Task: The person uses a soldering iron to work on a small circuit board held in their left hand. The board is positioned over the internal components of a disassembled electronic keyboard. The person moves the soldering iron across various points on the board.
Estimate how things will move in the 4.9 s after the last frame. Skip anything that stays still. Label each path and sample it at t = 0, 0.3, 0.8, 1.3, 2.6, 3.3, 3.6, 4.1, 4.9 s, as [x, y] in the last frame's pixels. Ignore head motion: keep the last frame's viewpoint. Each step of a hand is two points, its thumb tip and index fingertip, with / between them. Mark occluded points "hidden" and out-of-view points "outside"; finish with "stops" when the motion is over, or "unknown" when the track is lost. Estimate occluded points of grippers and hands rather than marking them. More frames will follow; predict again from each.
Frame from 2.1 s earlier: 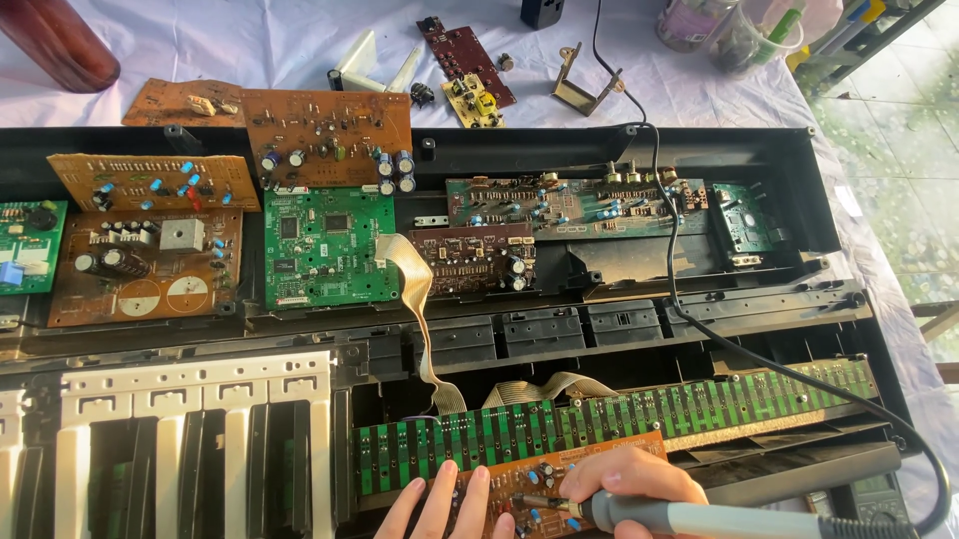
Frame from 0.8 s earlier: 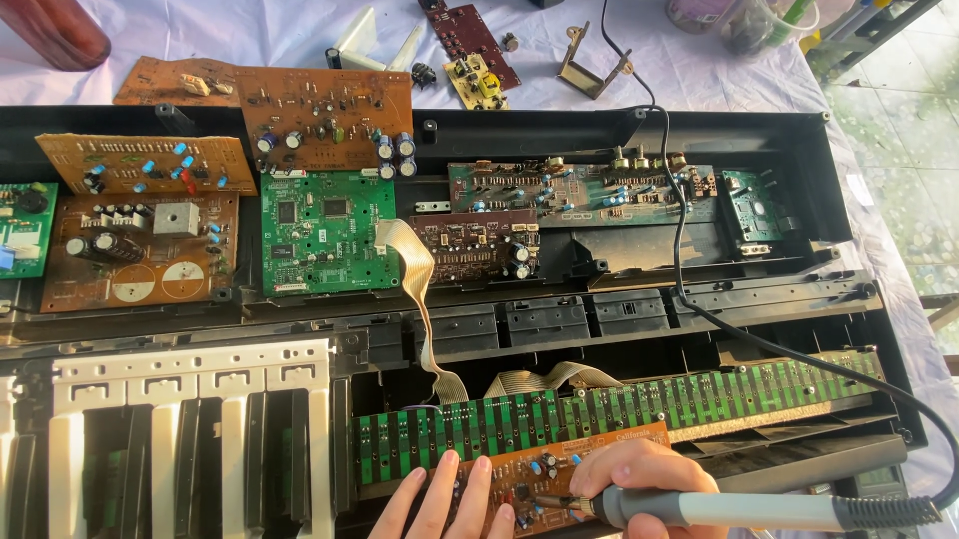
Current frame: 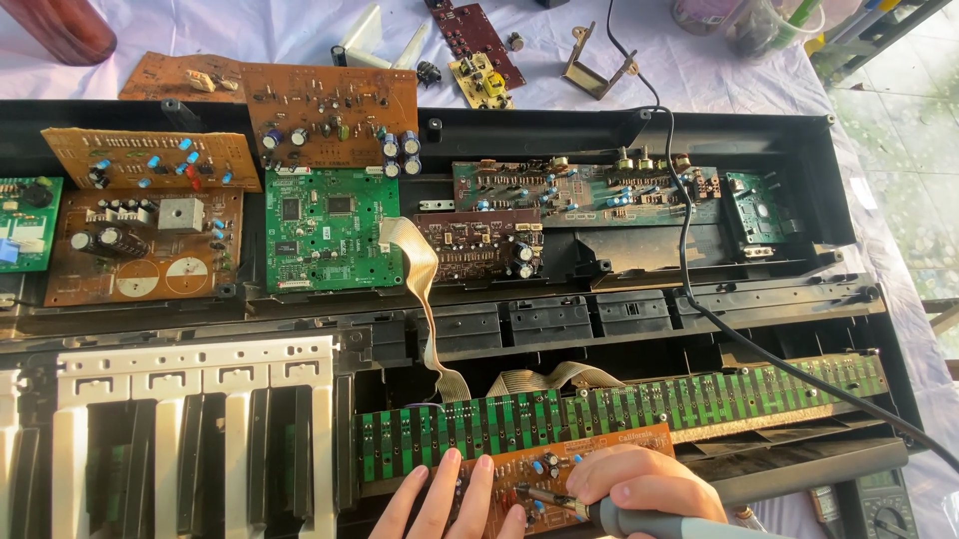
grey and white soldering iron: [712, 532] [715, 530] [724, 506] [726, 523] [734, 505] [716, 511] [706, 508] [711, 525] [727, 529]
left hand: [518, 518]/[493, 459] [516, 532]/[521, 491] outside/[523, 494] outside/[513, 509] [511, 528]/[515, 496] outside/[518, 510] [518, 538]/[515, 513] outside/[522, 519] [518, 535]/[523, 514]
right hand: [638, 533]/[617, 498] [641, 532]/[616, 493] [663, 510]/[631, 473] outside/[641, 481] [666, 522]/[629, 469] [646, 520]/[617, 466] [639, 516]/[613, 470] outside/[613, 480] outside/[623, 483]

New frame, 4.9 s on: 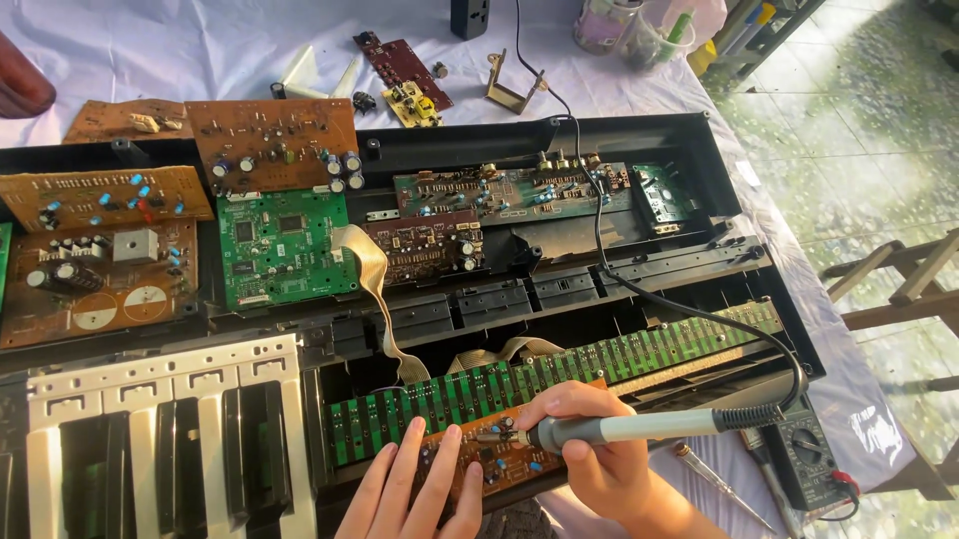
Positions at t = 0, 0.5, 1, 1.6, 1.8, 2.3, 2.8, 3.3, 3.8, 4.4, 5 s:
grey and white soldering iron: [629, 427] [622, 425] [620, 422] [629, 427] [633, 420] [635, 424] [669, 430] [652, 417] [659, 420] [645, 433] [652, 428]
left hand: [480, 490]/[481, 468] [479, 479]/[476, 455] [478, 482]/[479, 458] [470, 504]/[455, 479] [470, 501]/[455, 478] [470, 496]/[457, 480] [471, 499]/[462, 487] stops
right hand: [573, 449]/[552, 411] [568, 446]/[543, 411] [569, 444]/[543, 403] [578, 444]/[558, 405] [584, 440]/[565, 401] [587, 440]/[567, 403] [636, 442]/[620, 402] [614, 431]/[593, 393] [621, 432]/[602, 398] [606, 459]/[583, 411] [613, 447]/[592, 409]

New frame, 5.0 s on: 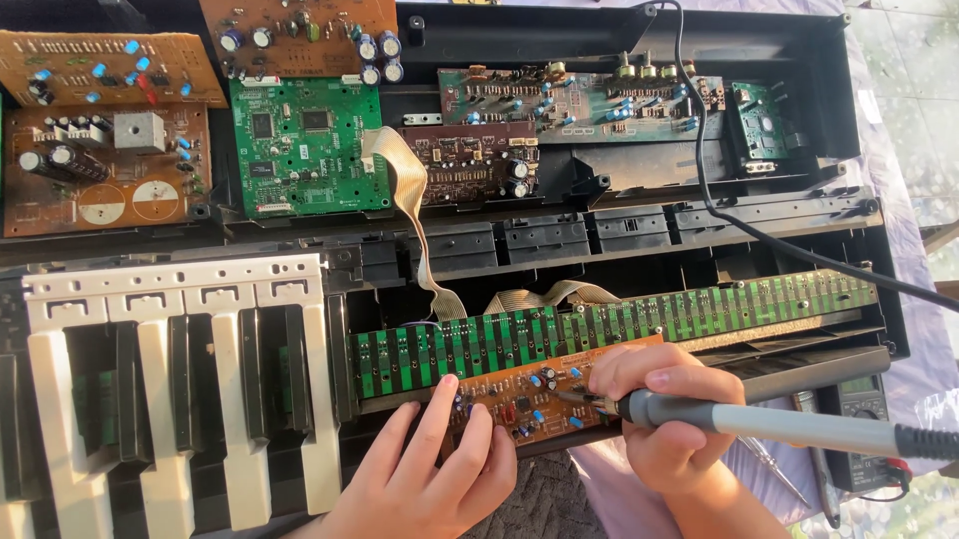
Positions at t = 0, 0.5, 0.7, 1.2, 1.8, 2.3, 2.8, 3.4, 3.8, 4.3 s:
grey and white soldering iron: [746, 421] [733, 423] [738, 420] [738, 419] [739, 426] [731, 424] [734, 413] [740, 406] stops
right hand: [691, 436]/[664, 383] [681, 446]/[643, 390] [683, 441]/[647, 386] [682, 437]/[642, 385] [678, 443]/[640, 388] [673, 443]/[636, 387] [683, 430]/[640, 378] stops

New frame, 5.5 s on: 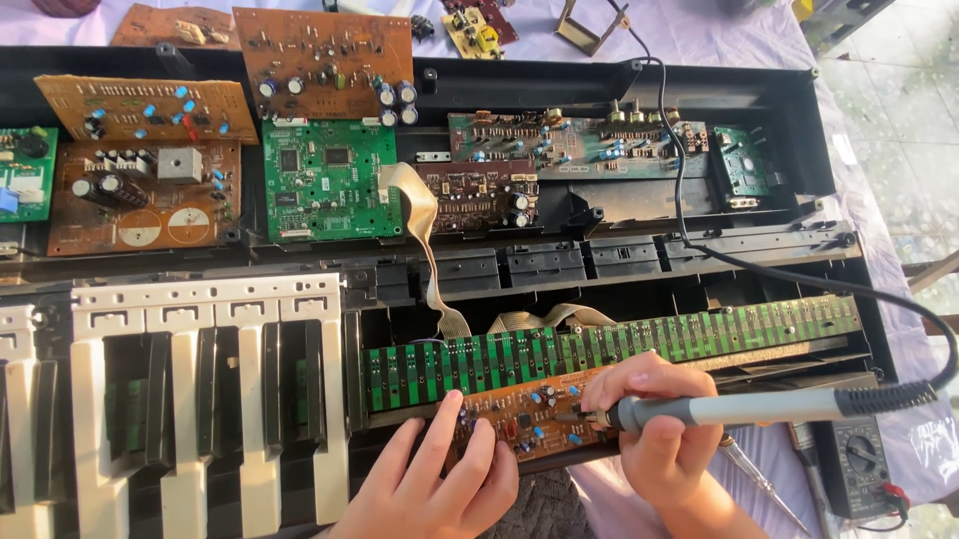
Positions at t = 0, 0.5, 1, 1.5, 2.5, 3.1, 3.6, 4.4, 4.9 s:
grey and white soldering iron: [722, 409] [725, 409] [729, 407] [732, 405] [725, 396] [721, 398] [737, 405] [757, 394] [755, 398]
right hand: [674, 426]/[641, 384] [672, 425]/[642, 385] [680, 423]/[644, 382] [679, 422]/[647, 383] [676, 415]/[644, 378] [669, 414]/[638, 377] [690, 419]/[658, 381] [714, 409]/[677, 373] [713, 416]/[670, 380]

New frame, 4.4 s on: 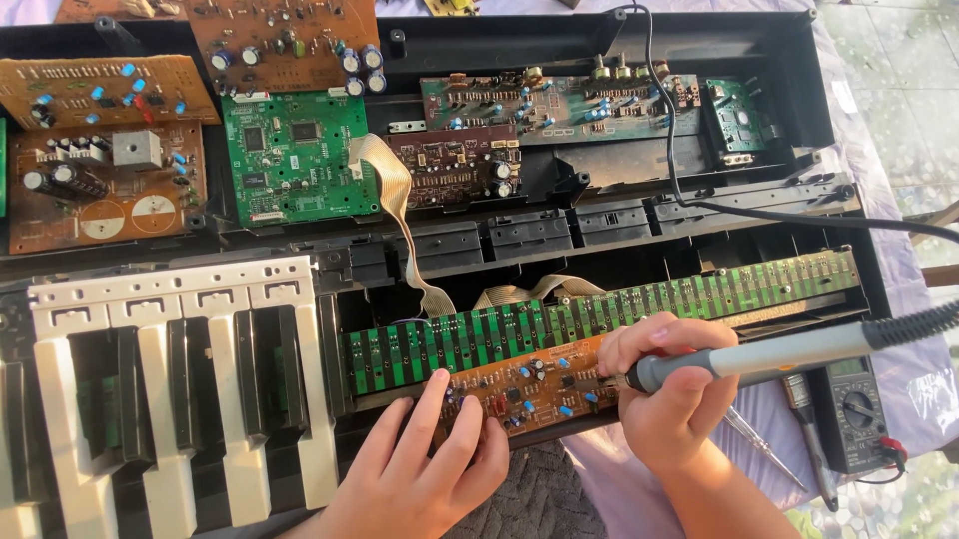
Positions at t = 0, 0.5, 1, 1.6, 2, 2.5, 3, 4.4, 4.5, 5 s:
right hand: [700, 376]/[663, 341] [699, 383]/[656, 348] [690, 374]/[646, 344] [689, 375]/[646, 348] [687, 376]/[641, 347] [681, 380]/[639, 346] [680, 377]/[641, 344] [691, 376]/[649, 346] stops

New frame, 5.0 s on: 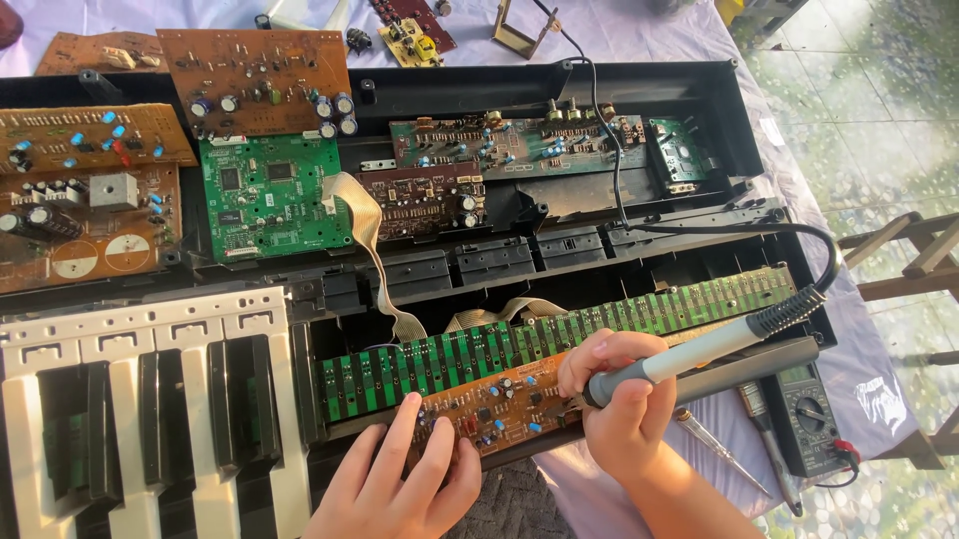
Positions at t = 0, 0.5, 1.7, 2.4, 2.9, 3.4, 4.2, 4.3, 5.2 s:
grey and white soldering iron: [674, 359] [677, 352] [675, 342] [677, 338] [686, 336] [682, 333] [683, 330] [673, 329] [682, 330]
right hand: [639, 384]/[602, 355] [645, 376]/[605, 348] [642, 366]/[605, 348] [642, 361]/[606, 346] [653, 359]/[617, 344] [644, 353]/[616, 346] [646, 351]/[615, 344] [638, 354]/[606, 348] [650, 353]/[617, 347]

